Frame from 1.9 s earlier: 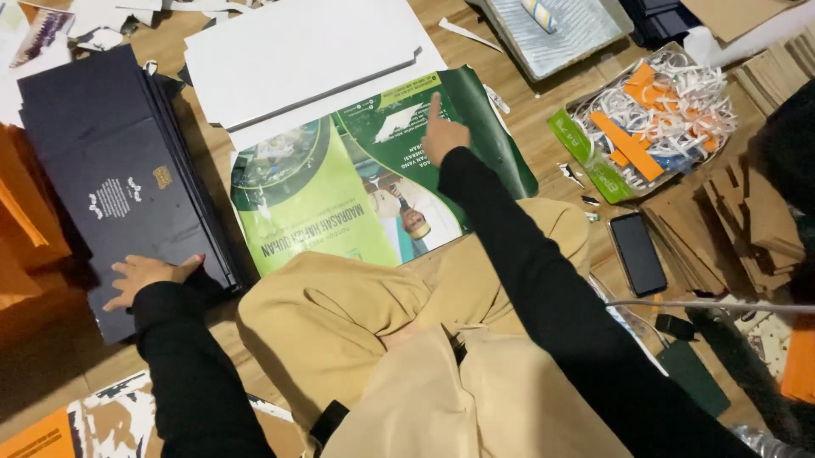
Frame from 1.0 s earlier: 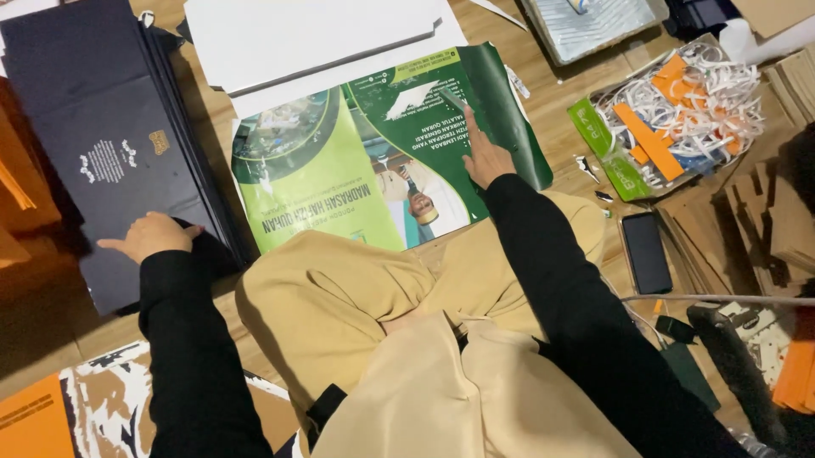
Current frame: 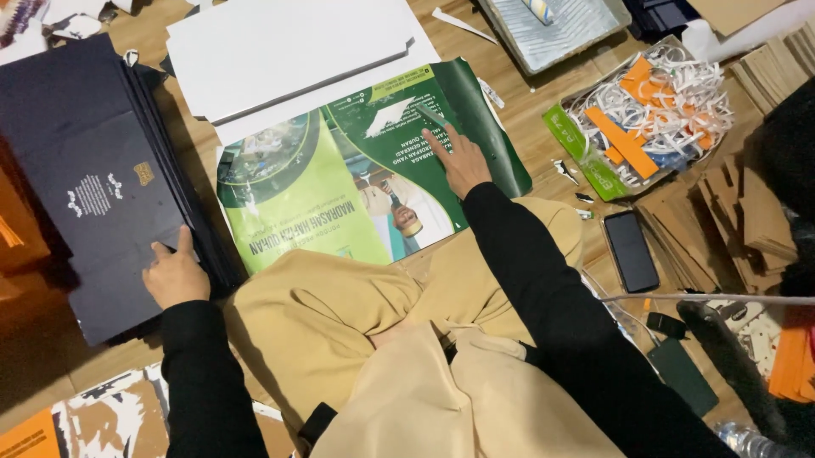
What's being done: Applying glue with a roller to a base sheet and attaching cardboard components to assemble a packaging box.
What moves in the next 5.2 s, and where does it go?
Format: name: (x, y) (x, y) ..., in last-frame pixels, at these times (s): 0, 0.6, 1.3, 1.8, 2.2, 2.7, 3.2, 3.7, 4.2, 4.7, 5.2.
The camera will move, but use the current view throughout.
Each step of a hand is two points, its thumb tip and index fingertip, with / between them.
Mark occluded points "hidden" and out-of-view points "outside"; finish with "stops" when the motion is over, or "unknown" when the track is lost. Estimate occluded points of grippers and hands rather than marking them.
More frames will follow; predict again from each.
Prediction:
left hand: (183, 260)/(180, 228) (195, 259)/(185, 228) (191, 253)/(163, 232) (196, 257)/(172, 230) (193, 260)/(175, 228) (189, 257)/(173, 222) (188, 261)/(172, 228) (200, 256)/(181, 232) (230, 249)/(220, 237) (333, 223)/(352, 258) (324, 254)/(335, 287)
right hand: (452, 160)/(427, 131) (451, 172)/(433, 134) (447, 206)/(452, 155) (447, 199)/(451, 159) (451, 193)/(448, 153) (448, 194)/(448, 162) (451, 194)/(448, 174) (410, 122)/(400, 125) (414, 79)/(420, 87) (348, 391)/(417, 388) outside/(397, 456)

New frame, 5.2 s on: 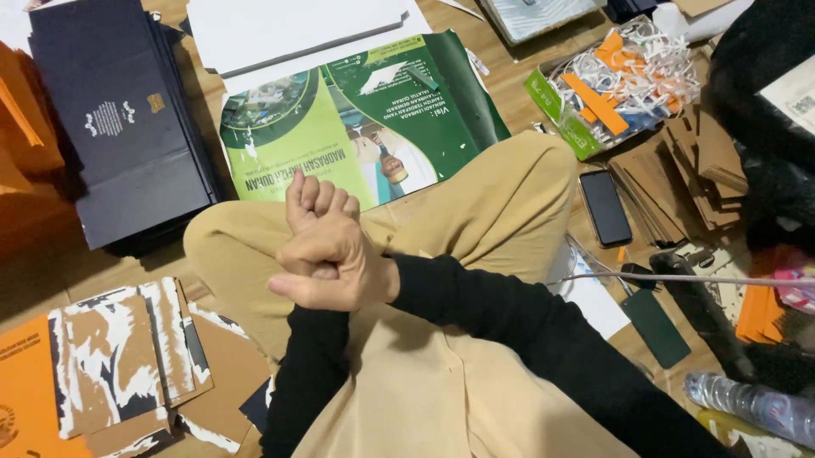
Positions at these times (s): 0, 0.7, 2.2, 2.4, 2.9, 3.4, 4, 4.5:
left hand: (297, 175)/(306, 207) (282, 192)/(296, 208) (305, 221)/(315, 223) (308, 220)/(321, 229) (333, 215)/(337, 221) (338, 217)/(339, 222) (344, 225)/(337, 216) (347, 230)/(339, 215)
right hand: (283, 277)/(334, 280) (258, 246)/(295, 250) (439, 91)/(443, 94) (485, 104)/(476, 113) (448, 121)/(448, 122) (423, 139)/(425, 140) (423, 159)/(424, 161) (423, 159)/(425, 133)

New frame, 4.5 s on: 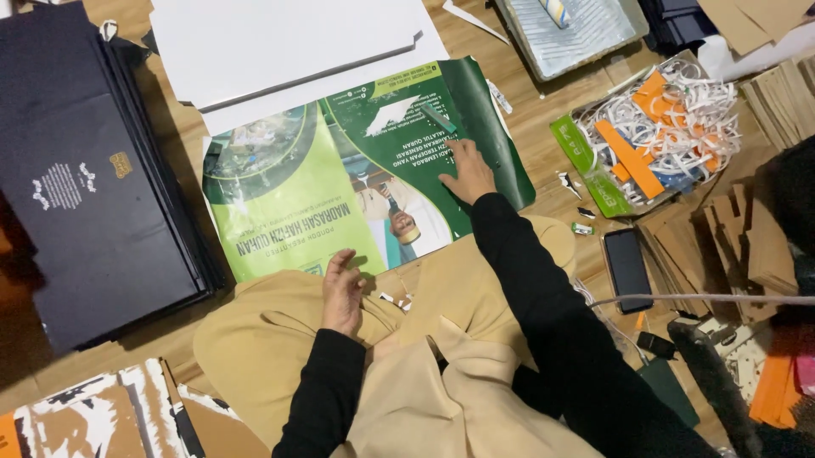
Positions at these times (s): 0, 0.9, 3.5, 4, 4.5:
left hand: (358, 269)/(348, 250) (370, 184)/(353, 168) (382, 155)/(357, 144) (381, 157)/(356, 148) (385, 172)/(357, 160)
right hand: (444, 176)/(448, 143) (563, 90)/(582, 59) unknown

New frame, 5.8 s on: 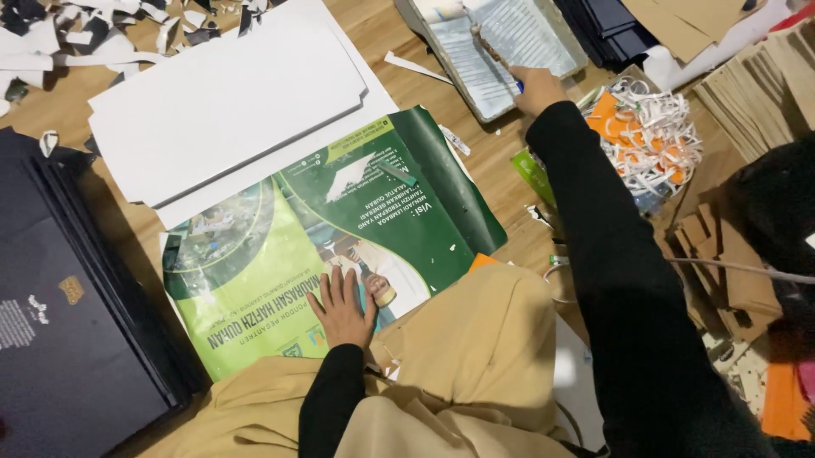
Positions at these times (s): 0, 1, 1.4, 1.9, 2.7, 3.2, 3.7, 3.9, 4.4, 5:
small glue roller with blue handle: (484, 45) (552, 93) (430, 105) (349, 72) (367, 74) (382, 102) (356, 78) (341, 58) (342, 98) (336, 102)
left hand: (370, 294)/(349, 271) (374, 306)/(354, 277) (373, 313)/(352, 283) (371, 311)/(348, 282) (370, 307)/(346, 278) stops
right hand: (527, 101)/(513, 70) (584, 165)/(591, 142) (491, 179)/(477, 147) (390, 118)/(373, 96) (413, 118)/(400, 104) (452, 165)/(439, 142) (416, 124)/(402, 105) (384, 89)/(363, 69) (416, 140)/(390, 117) (422, 126)/(398, 112)

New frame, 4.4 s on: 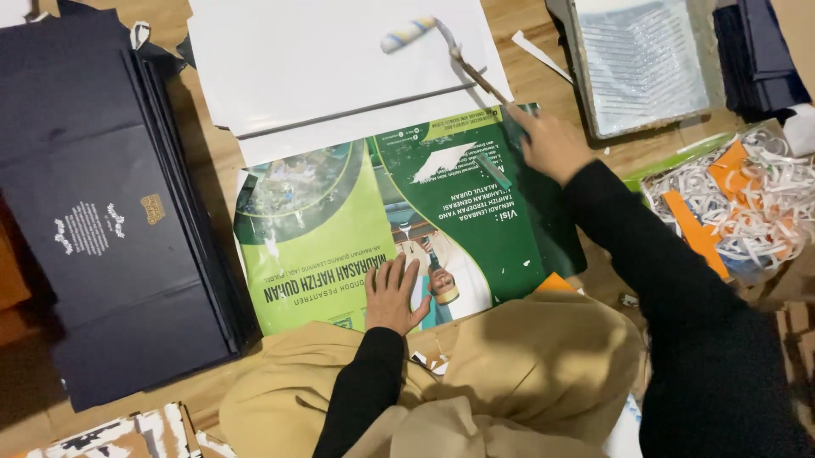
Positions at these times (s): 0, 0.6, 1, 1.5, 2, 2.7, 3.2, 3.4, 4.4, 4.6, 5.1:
small glue roller with blue handle: (466, 67) (460, 72) (407, 23) (325, 10) (369, 37) (296, 22) (339, 63) (288, 56) (318, 110) (286, 101) (426, 92)
right hand: (530, 138)/(511, 105) (548, 128)/(524, 103) (490, 63)/(460, 39) (417, 32)/(381, 13) (474, 35)/(435, 26) (401, 31)/(357, 15) (442, 72)/(399, 58) (387, 70)/(347, 53) (429, 119)/(385, 109) (387, 115)/(344, 97) (529, 114)/(490, 93)

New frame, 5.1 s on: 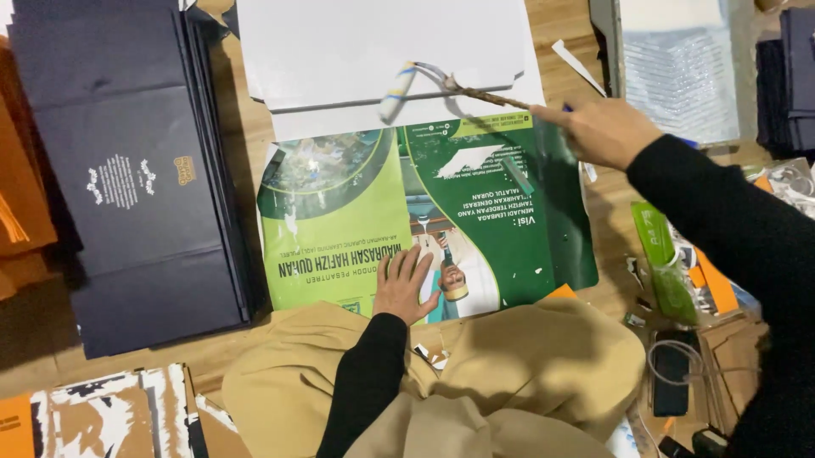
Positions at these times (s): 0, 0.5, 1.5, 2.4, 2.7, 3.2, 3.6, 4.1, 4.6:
small glue roller with blue handle: (471, 93) (470, 76) (566, 95) (578, 103) (596, 86) (529, 3) (504, 27) (469, 22) outside
right hand: (572, 130)/(535, 103) (567, 117)/(529, 88) (663, 145)/(635, 115) (652, 166)/(633, 136) (684, 166)/(663, 129) (562, 57)/(551, 36) (575, 86)/(550, 58) (522, 86)/(504, 56) (487, 58)/(472, 24)

